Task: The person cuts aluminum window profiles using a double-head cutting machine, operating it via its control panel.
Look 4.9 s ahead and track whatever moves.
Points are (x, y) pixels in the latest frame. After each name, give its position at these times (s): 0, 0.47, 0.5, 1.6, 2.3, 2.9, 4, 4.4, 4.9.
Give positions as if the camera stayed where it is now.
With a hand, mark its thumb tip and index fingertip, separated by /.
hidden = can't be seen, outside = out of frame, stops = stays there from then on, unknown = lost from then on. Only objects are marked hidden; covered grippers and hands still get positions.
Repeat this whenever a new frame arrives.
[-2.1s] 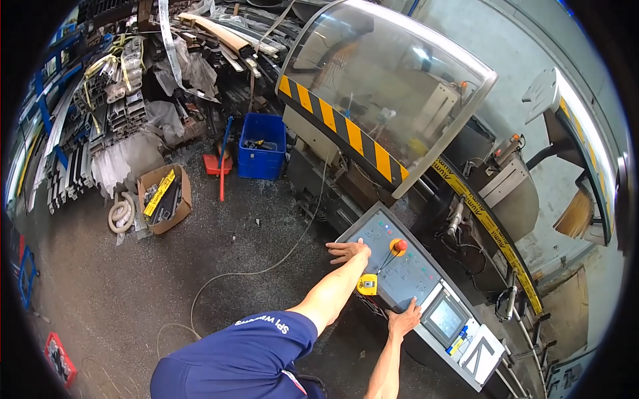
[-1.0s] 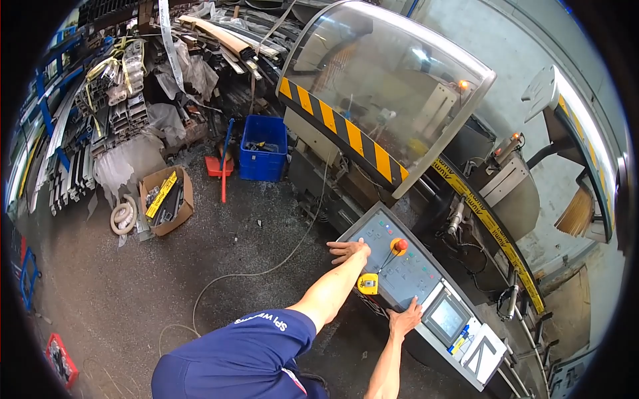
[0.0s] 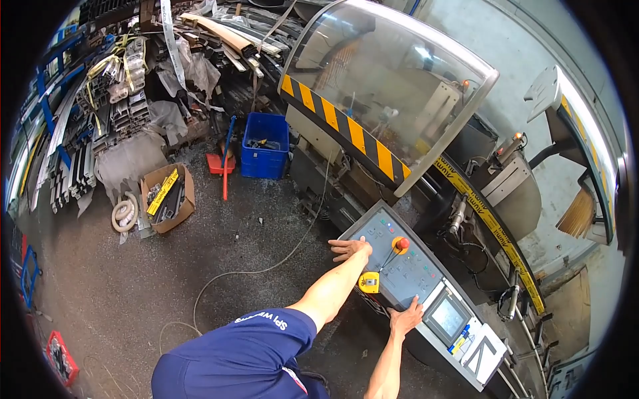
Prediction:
left hand: (363, 239)/(328, 242) (364, 238)/(328, 242) (364, 238)/(328, 242) (363, 239)/(330, 241) (363, 239)/(332, 241) (362, 240)/(331, 242) (364, 235)/(336, 235) stops
right hand: (391, 310)/(418, 298) (391, 311)/(418, 298) (391, 310)/(418, 298) (392, 310)/(414, 301) (391, 311)/(412, 301) (379, 299)/(397, 287) (344, 372)/(346, 376) (461, 350)/(470, 349) (494, 247)/(503, 231)

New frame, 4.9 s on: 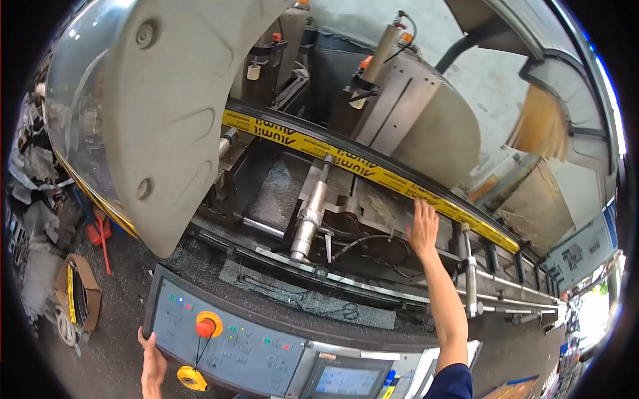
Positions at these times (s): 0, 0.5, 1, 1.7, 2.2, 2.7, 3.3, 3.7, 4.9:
dark aluminum profile with yellow Alumil film: (371, 171) (366, 166) (383, 160) (447, 205) hidden hidden hidden hidden outside
left hand: (150, 335)/(142, 325) (144, 333)/(145, 323) (135, 338)/(144, 321) (222, 362)/(208, 339) unknown
right hand: (411, 226)/(419, 198) (414, 197)/(417, 178) (427, 204)/(429, 179) (498, 282)/(512, 258) unknown

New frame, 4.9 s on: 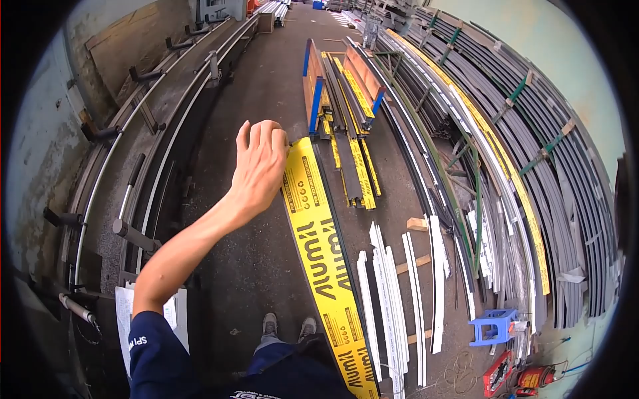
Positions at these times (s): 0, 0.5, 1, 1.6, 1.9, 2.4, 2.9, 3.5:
dark aluminum profile with yellow Alumil film: (336, 314) (341, 311) (341, 315) (335, 292) (345, 268) (348, 238) (354, 166) (369, 92)
left hand: (276, 154)/(280, 141) (264, 147)/(262, 135) (257, 171)/(256, 165) (215, 145)/(194, 104) (260, 107)/(259, 67) (333, 57)/(332, 37) (328, 46)/(319, 34) (358, 71)/(370, 80)
right hand: (360, 380)/(378, 363) (359, 372)/(376, 353) (363, 355)/(377, 332) (337, 341)/(350, 318) (345, 321)/(359, 301) (375, 293)/(386, 284) (369, 175)/(381, 176) (364, 92)/(374, 91)

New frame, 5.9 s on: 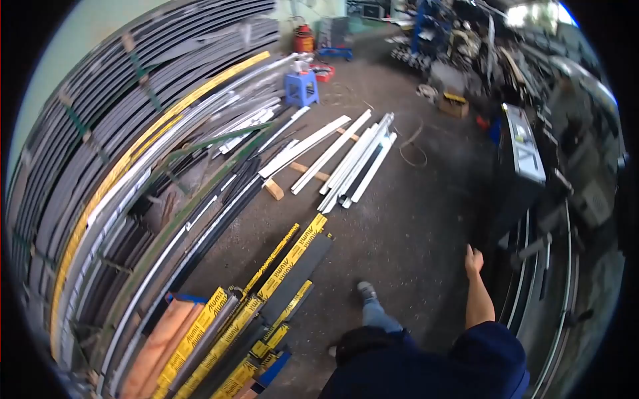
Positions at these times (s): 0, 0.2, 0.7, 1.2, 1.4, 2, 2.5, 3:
left hand: (282, 390)/(280, 395) (316, 354)/(316, 360) (324, 216)/(323, 217) (367, 174)/(360, 176) (309, 194)/(305, 201) (341, 184)/(341, 188) (353, 165)/(354, 169) (375, 175)/(379, 178)
right hand: (472, 260)/(474, 265) (452, 327)/(456, 329) (456, 238)/(458, 242) (403, 129)/(394, 141) (406, 125)/(405, 133) (389, 127)/(390, 128) (378, 145)/(378, 145) (367, 153)/(364, 152)

